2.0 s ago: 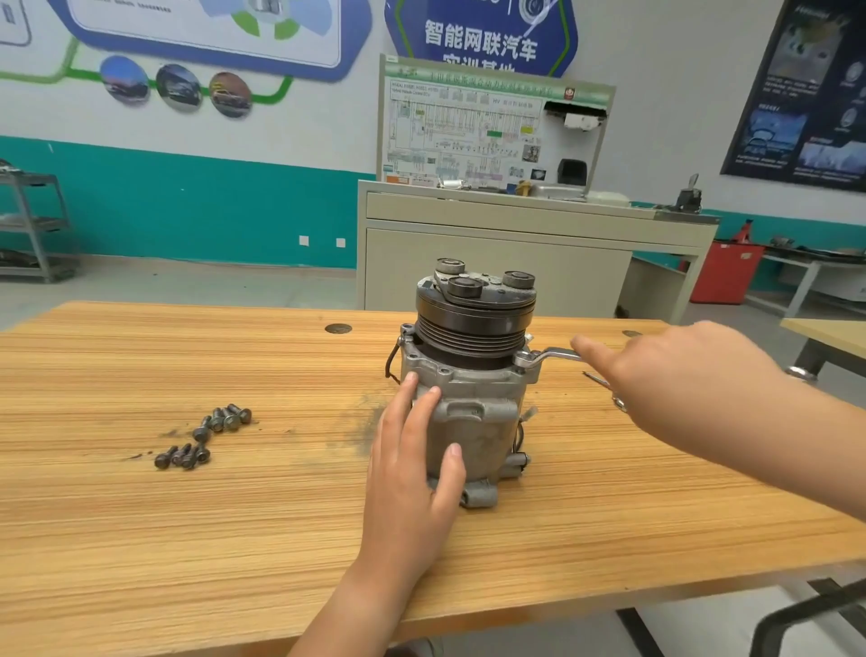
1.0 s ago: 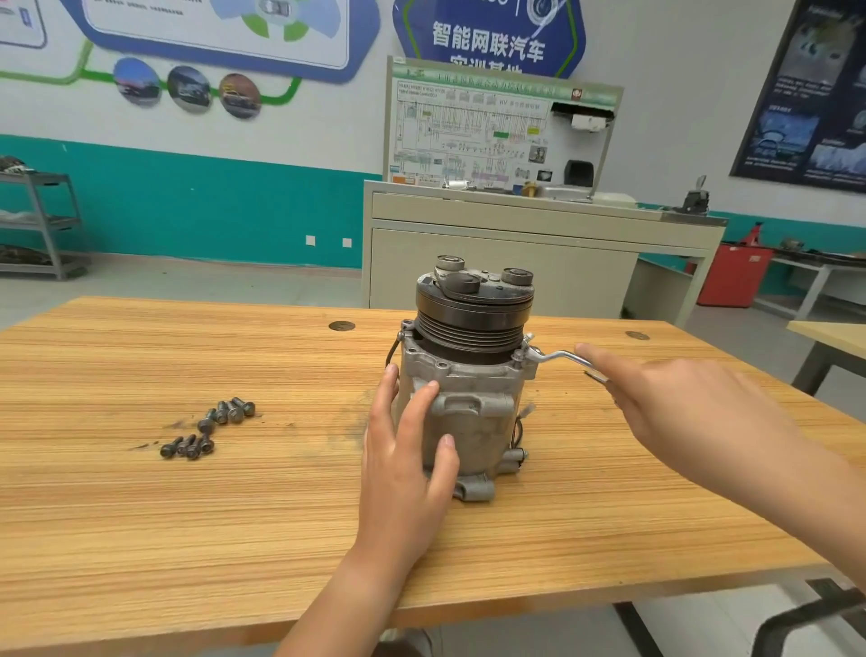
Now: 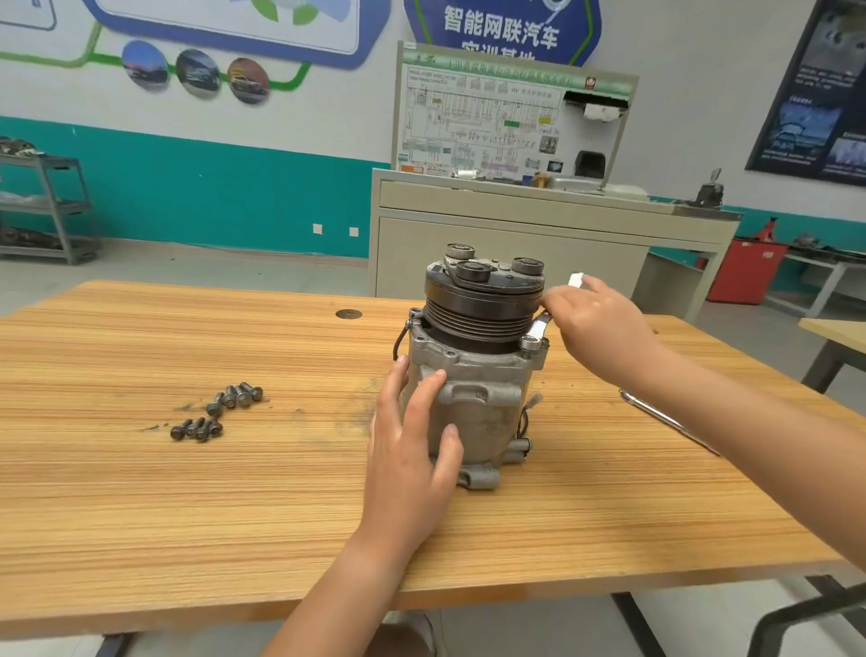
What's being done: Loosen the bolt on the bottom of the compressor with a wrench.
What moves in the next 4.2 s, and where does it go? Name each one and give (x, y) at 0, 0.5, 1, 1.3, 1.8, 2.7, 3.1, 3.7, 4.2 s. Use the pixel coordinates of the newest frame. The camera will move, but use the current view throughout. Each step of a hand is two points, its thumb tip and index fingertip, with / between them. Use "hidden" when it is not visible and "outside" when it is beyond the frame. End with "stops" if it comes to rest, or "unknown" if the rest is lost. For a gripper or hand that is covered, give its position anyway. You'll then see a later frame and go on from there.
silver offset ring wrench: (544, 321) (584, 343) (565, 344) (562, 341) (547, 329) (557, 342) (554, 342) (571, 335) (626, 271)
right hand: (593, 321)/(561, 306) (619, 360)/(587, 335) (637, 373)/(576, 322) (636, 353)/(565, 297) (585, 330)/(567, 325) (633, 376)/(566, 297) (623, 373)/(567, 305) (622, 332)/(584, 325) (612, 304)/(598, 269)

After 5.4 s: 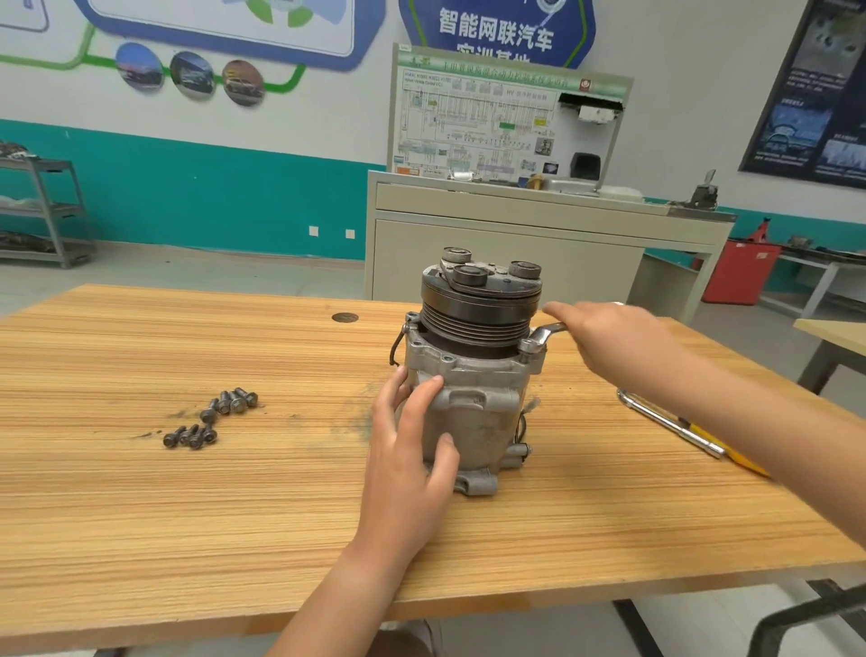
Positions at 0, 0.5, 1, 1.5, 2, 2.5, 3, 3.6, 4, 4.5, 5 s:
silver offset ring wrench: (549, 331) (620, 299) (571, 347) (563, 345) (554, 352) (554, 351) (561, 332) (612, 310) (575, 350) (571, 341) (543, 327)
right hand: (583, 319)/(540, 289) (608, 322)/(591, 275) (636, 356)/(564, 302) (634, 353)/(565, 303) (616, 388)/(561, 308) (614, 385)/(561, 314) (627, 333)/(580, 313) (616, 335)/(597, 299) (630, 359)/(571, 305) (625, 351)/(569, 311) (561, 325)/(549, 299)

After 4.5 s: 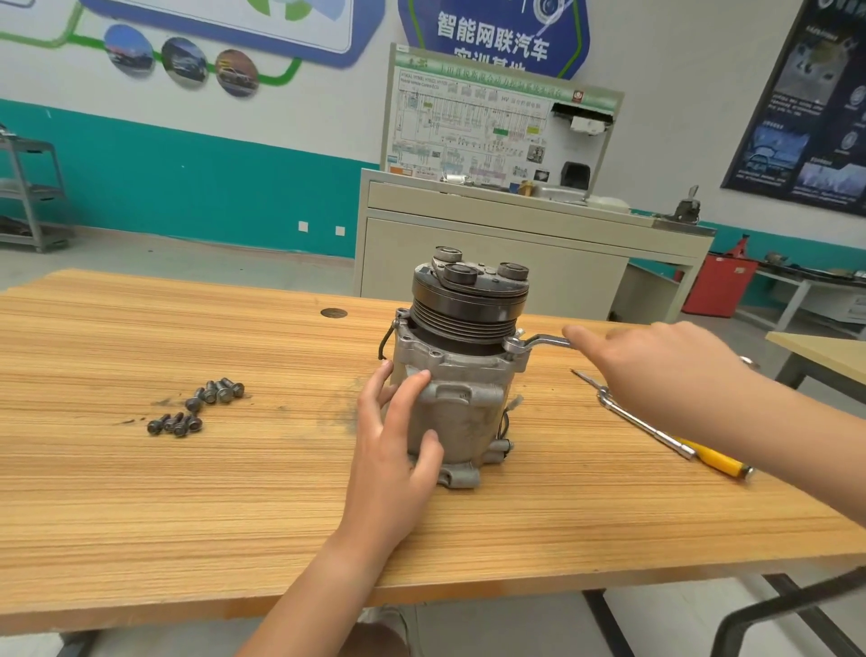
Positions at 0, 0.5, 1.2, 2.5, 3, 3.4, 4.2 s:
silver offset ring wrench: (555, 340) (528, 327) (554, 346) (539, 339) (546, 337) (547, 305) (535, 343)
right hand: (605, 351)/(554, 312) (546, 325)/(536, 299) (588, 356)/(546, 308) (612, 351)/(533, 298) (591, 332)/(542, 303) (572, 315)/(554, 290) (588, 369)/(539, 307)

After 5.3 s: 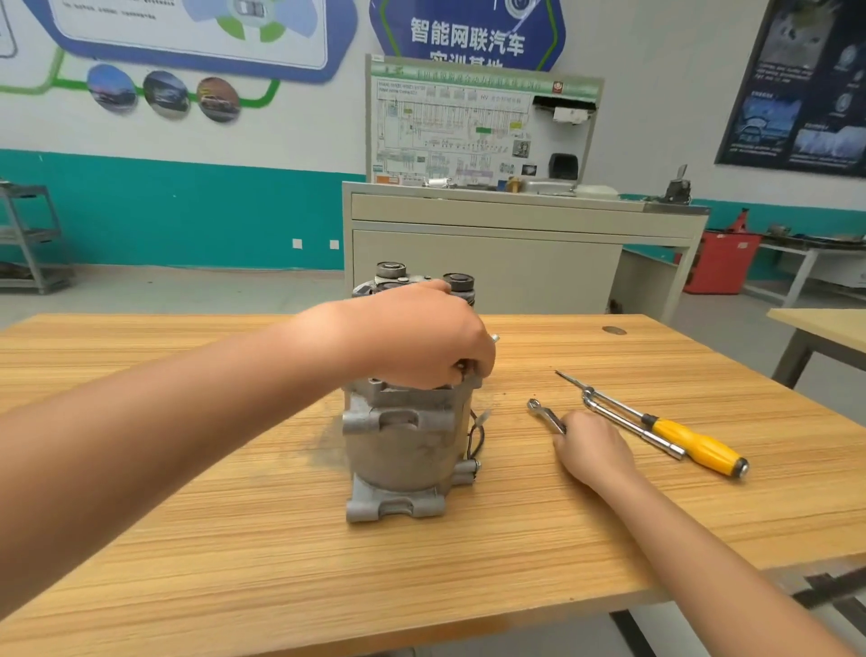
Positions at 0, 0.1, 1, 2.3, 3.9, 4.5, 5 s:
silver offset ring wrench: (552, 420) (553, 423) (578, 452) stops
dark steel bolt: hidden hidden hidden hidden hidden (483, 328) (63, 478)
left hand: (473, 357)/(488, 371) (469, 357)/(485, 371) (471, 378)/(459, 366) (472, 376)/(464, 364) (479, 377)/(460, 360) (487, 312)/(486, 303) (74, 489)/(64, 481)
right hand: (563, 429)/(565, 434) (557, 424)/(565, 431) (631, 428)/(642, 438) (644, 428)/(645, 445) (645, 428)/(645, 446) (649, 423)/(647, 446) unknown

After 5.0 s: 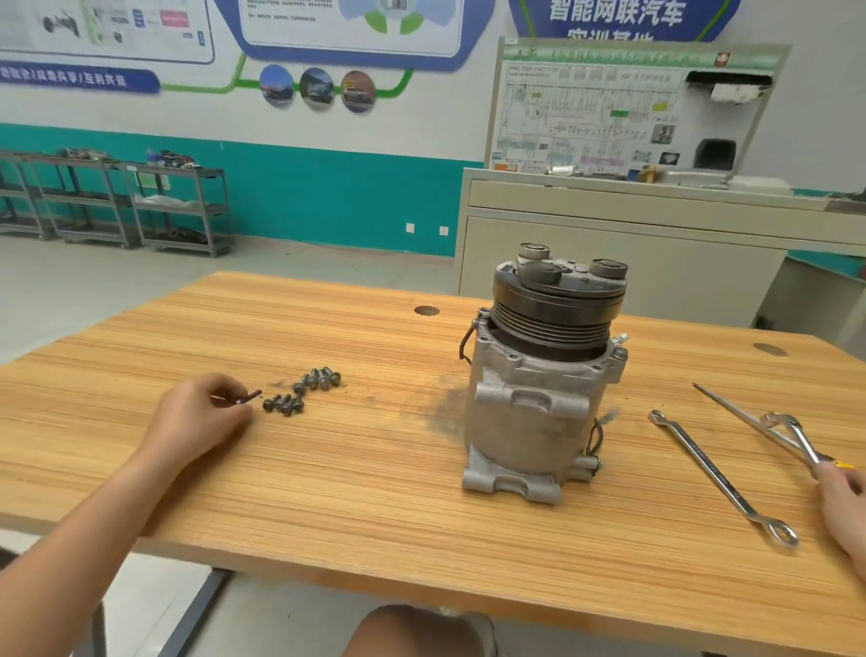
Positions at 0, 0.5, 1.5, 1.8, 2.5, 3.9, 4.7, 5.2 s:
grey metal compressor with pulley: (544, 377) (544, 377) (551, 373) (529, 380) (526, 382) (517, 375) stops
L-shaped socket wrench: (801, 447) (802, 446) (679, 332) (700, 387) (650, 364) (638, 248) (541, 262) (543, 266)
dark steel bolt: (249, 397) (254, 398) (274, 397) stops
left hand: (251, 408)/(246, 401) (258, 410)/(263, 388) (585, 408)/(493, 281) (475, 377)/(443, 315) (507, 404)/(482, 312) (694, 143)/(741, 43) (570, 166)/(579, 170) (574, 170)/(575, 180)

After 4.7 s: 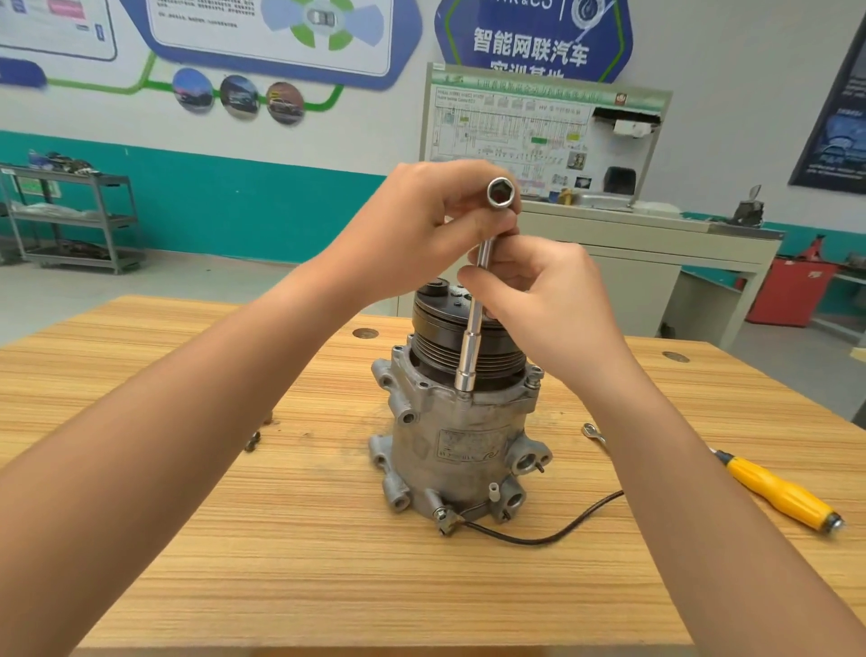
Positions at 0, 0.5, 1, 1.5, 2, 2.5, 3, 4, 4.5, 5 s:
left hand: (501, 207)/(510, 210) (505, 211)/(506, 218) (512, 207)/(554, 172) (528, 189)/(546, 180) (506, 197)/(537, 209) (521, 188)/(554, 189) (512, 175)/(505, 210) (496, 187)/(526, 205) (555, 196)/(554, 210) (529, 193)/(525, 203)
right hand: (462, 267)/(464, 276) (462, 265)/(480, 288) (465, 272)/(460, 286) (452, 275)/(442, 290) (453, 270)/(474, 287) (464, 242)/(464, 255) (468, 238)/(465, 256) (464, 272)/(479, 282) (443, 273)/(463, 287) (478, 272)/(467, 284)

